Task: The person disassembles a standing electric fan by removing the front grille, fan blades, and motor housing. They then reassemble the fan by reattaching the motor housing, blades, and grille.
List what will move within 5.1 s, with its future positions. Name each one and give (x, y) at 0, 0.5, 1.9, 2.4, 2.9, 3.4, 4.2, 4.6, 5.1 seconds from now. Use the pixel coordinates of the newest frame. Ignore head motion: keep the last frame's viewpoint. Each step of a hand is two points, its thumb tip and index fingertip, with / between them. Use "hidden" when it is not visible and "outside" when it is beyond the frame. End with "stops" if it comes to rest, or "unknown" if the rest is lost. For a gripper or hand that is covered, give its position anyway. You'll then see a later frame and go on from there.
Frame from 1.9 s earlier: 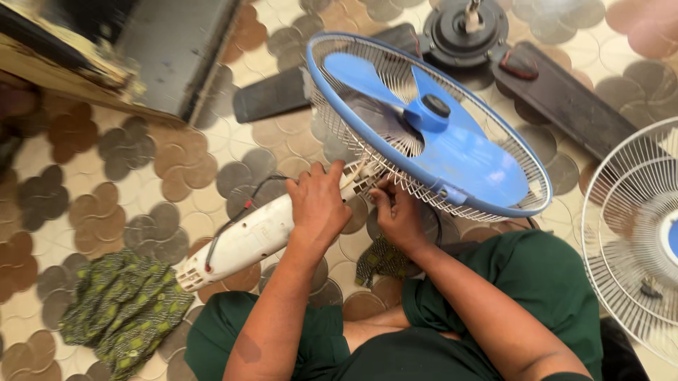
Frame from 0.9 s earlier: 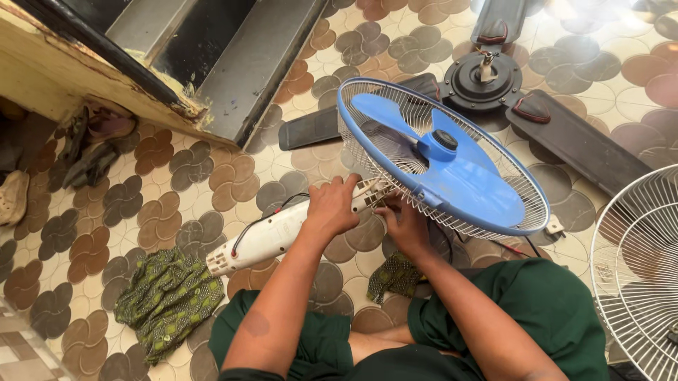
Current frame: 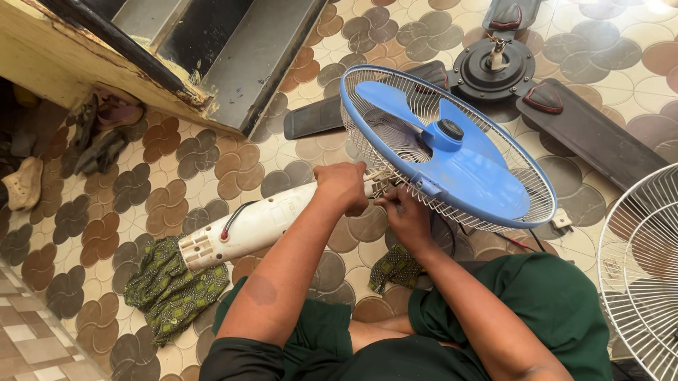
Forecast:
white fan control column with blue buttons: (275, 220) (282, 222) (300, 246) (316, 241) (327, 232) (298, 223) (271, 211) (267, 208) (263, 193)
left hand: (346, 208)/(355, 175) (353, 203)/(358, 173) (318, 250)/(335, 210) (343, 256)/(337, 197) (331, 253)/(328, 206) (315, 242)/(314, 192) (294, 226)/(312, 178) (293, 221)/(314, 174) (315, 201)/(338, 160)
right hand: (384, 197)/(389, 194) (394, 187)/(392, 192) (383, 212)/(373, 212) (357, 227)/(368, 211) (388, 218)/(383, 206) (405, 204)/(408, 207) (406, 207)/(410, 203) (412, 208)/(410, 207) (414, 210)/(409, 206)

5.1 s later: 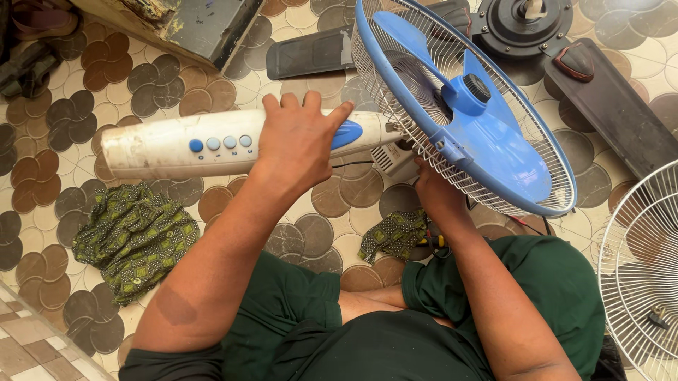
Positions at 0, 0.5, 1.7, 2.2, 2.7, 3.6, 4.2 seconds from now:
white fan control column with blue buttons: (252, 141) (263, 141) (272, 143) stops
fan head with blue blades, rear grille and motor: (462, 106) (465, 105) (478, 101) (474, 104) (478, 104) (479, 102) (469, 101)
left hand: (317, 153)/(348, 103) (339, 155)/(352, 111) (329, 158)/(361, 106) (321, 163)/(363, 108) (322, 168)/(362, 111) (323, 170)/(366, 108) (327, 154)/(364, 106)
right hand: (424, 167)/(418, 162) (422, 164)/(418, 163) (397, 151)/(406, 143) (394, 152)/(405, 148) (395, 151)/(408, 148) (400, 149)/(402, 146) (394, 149)/(396, 146)

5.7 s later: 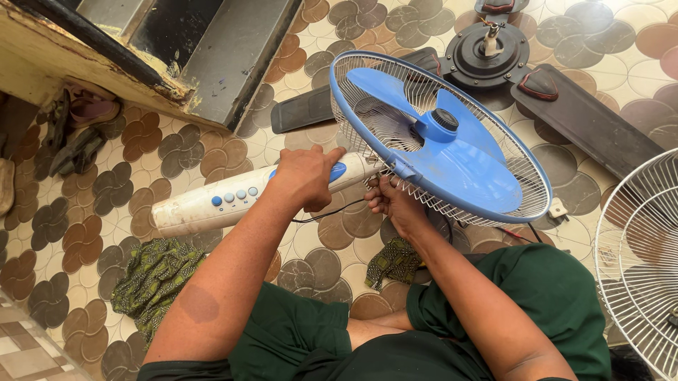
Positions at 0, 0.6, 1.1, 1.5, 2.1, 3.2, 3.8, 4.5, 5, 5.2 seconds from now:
white fan control column with blue buttons: (265, 193) (275, 192) (273, 192) (271, 192) (272, 189) (273, 188) (282, 203) (286, 204) (302, 213) (299, 218)
left hand: (308, 203)/(340, 152) (334, 191)/(340, 156) (333, 189)/(338, 157) (332, 188)/(338, 157) (334, 182)/(341, 154) (332, 187)/(341, 157) (344, 196)/(347, 163) (344, 201)/(350, 155) (345, 217)/(358, 169) (343, 207)/(357, 168)
right hand: (383, 176)/(371, 184) (377, 186)/(378, 183) (383, 176)/(373, 182) (377, 180)/(376, 182) (373, 183)/(379, 181) (372, 193)/(374, 195) (337, 203)/(331, 193) (369, 244)/(349, 234) (387, 228)/(387, 218) (390, 201)/(395, 162)

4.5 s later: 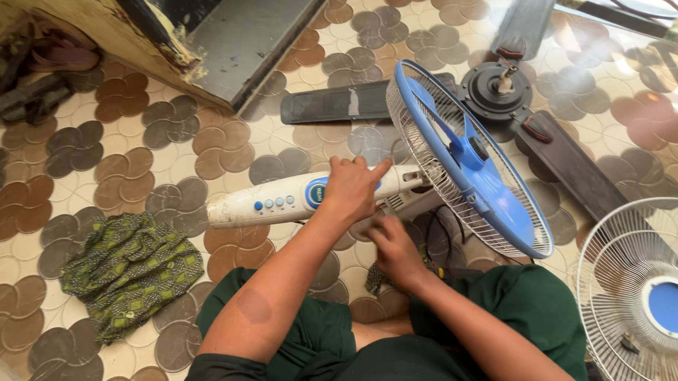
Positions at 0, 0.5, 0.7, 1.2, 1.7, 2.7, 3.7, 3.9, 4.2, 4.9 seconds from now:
white fan control column with blue buttons: (312, 196) (330, 207) (325, 211) (330, 222) (333, 219) (334, 198) (342, 209) (340, 206) (321, 210) (335, 246)
fan head with blue blades, rear grille and motor: (465, 159) (465, 159) (465, 159) (465, 159) (465, 159) (483, 158) (486, 152) (485, 151) (487, 156) (460, 157)
small metal bolt: hidden hidden hidden (395, 264) (415, 269) hidden hidden hidden hidden (425, 235)
left hand: (371, 203)/(387, 161) (369, 218)/(396, 175) (371, 208)/(396, 174) (381, 209)/(398, 180) (385, 213)/(403, 179) (383, 199)/(402, 163) (388, 203)/(410, 161) (371, 221)/(391, 172) (349, 229)/(359, 176) (361, 253)/(373, 213)
right hand: (385, 248)/(370, 235) (453, 231)/(463, 221) (455, 208)/(475, 173) (394, 274)/(391, 253) (420, 260)/(417, 258) (429, 210)/(433, 206) (449, 217)/(446, 206) (445, 222)/(447, 209) (446, 224)/(448, 214) (432, 250)/(437, 248)

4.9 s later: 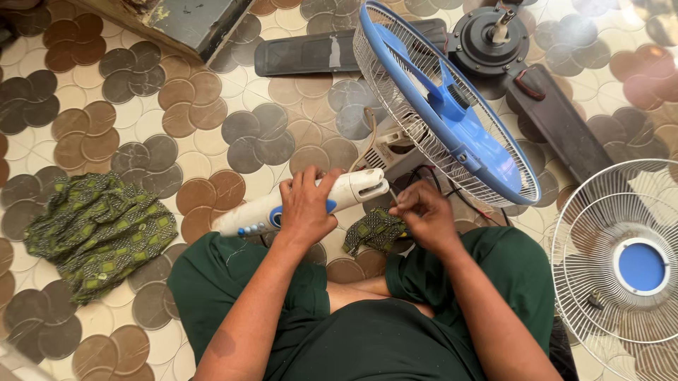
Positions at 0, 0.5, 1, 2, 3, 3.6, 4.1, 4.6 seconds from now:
white fan control column with blue buttons: (299, 206) (301, 207) (315, 201) (305, 196) (303, 194) (311, 202) (306, 195) (283, 184)
left hand: (326, 213)/(339, 172) (325, 217)/(337, 174) (342, 219)/(338, 171) (329, 206)/(335, 174) (330, 206)/(334, 175) (337, 215)/(336, 173) (332, 205)/(331, 166) (316, 192)/(324, 153)
right hand: (399, 210)/(405, 209) (387, 213)/(399, 213) (385, 205)/(394, 191) (389, 214)/(394, 186) (397, 203)/(406, 193) (388, 202)/(397, 194) (378, 194)/(386, 167) (364, 179)/(380, 155)

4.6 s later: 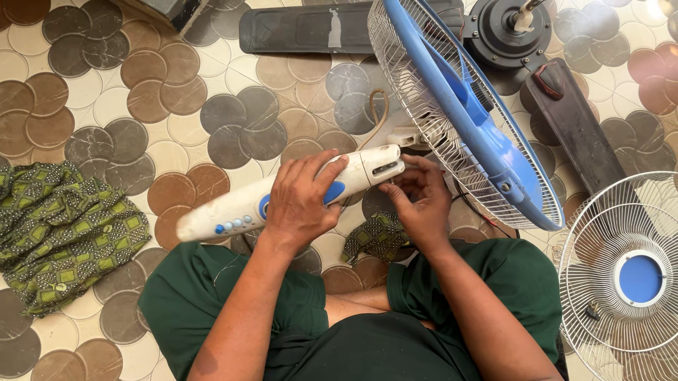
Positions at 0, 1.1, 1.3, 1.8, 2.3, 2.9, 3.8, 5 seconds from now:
white fan control column with blue buttons: (291, 196) (247, 170) (244, 165) (261, 148) (274, 153) (269, 178) (267, 159) (232, 176)
fan head with blue blades, rear grille and motor: (464, 109) (472, 107) (473, 106) (477, 109) (478, 119) (478, 123) (540, 148) (401, 62)
left hand: (329, 204)/(342, 159) (332, 170)/(353, 135) (335, 170)/(356, 135) (330, 171)/(366, 124) (336, 176)/(375, 138) (341, 189)/(375, 151) (340, 163)/(368, 126) (296, 166)/(279, 125)
right hand: (384, 186)/(405, 159) (387, 168)/(399, 152) (388, 168)/(400, 152) (382, 175)/(401, 157) (387, 185)/(401, 174) (390, 192)/(397, 180) (491, 211)/(500, 205) (254, 146)/(251, 131)

